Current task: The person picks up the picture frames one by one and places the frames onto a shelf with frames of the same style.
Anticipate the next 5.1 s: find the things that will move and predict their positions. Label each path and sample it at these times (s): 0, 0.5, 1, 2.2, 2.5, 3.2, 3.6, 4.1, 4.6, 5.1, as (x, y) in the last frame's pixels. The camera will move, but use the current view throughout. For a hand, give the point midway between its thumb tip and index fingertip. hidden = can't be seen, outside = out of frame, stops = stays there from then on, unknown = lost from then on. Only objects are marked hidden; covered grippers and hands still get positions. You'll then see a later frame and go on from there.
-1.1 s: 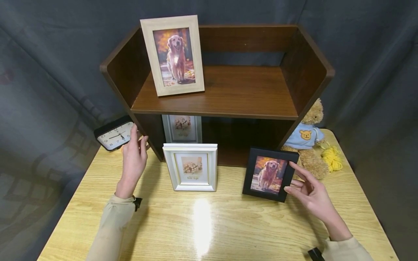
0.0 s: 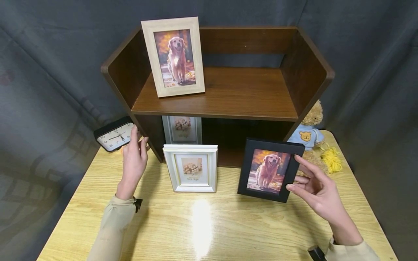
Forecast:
black picture frame with dog photo: (269, 171) (270, 164) (270, 152) (272, 108) (271, 92) (255, 71) (252, 64) (249, 61) stops
right hand: (296, 173) (300, 166) (302, 155) (307, 108) (305, 93) (285, 66) (280, 57) (276, 52) stops

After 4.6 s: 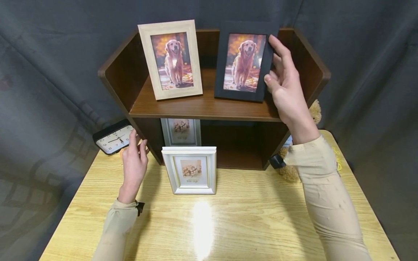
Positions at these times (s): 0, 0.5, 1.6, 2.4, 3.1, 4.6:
right hand: (271, 53) (272, 55) (272, 116) (248, 154) (227, 177) (210, 174)

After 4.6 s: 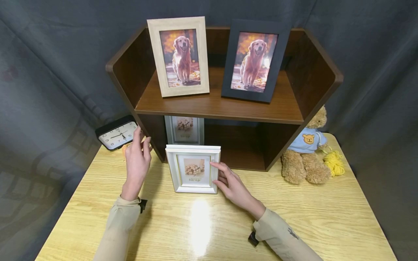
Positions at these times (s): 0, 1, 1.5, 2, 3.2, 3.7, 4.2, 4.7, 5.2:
white picture frame with gold trim: (194, 169) (196, 170) (203, 166) (218, 153) (236, 135) stops
right hand: (214, 174) (217, 174) (226, 169) (241, 156) (259, 133) (258, 131) (256, 131) (256, 130) (257, 141)

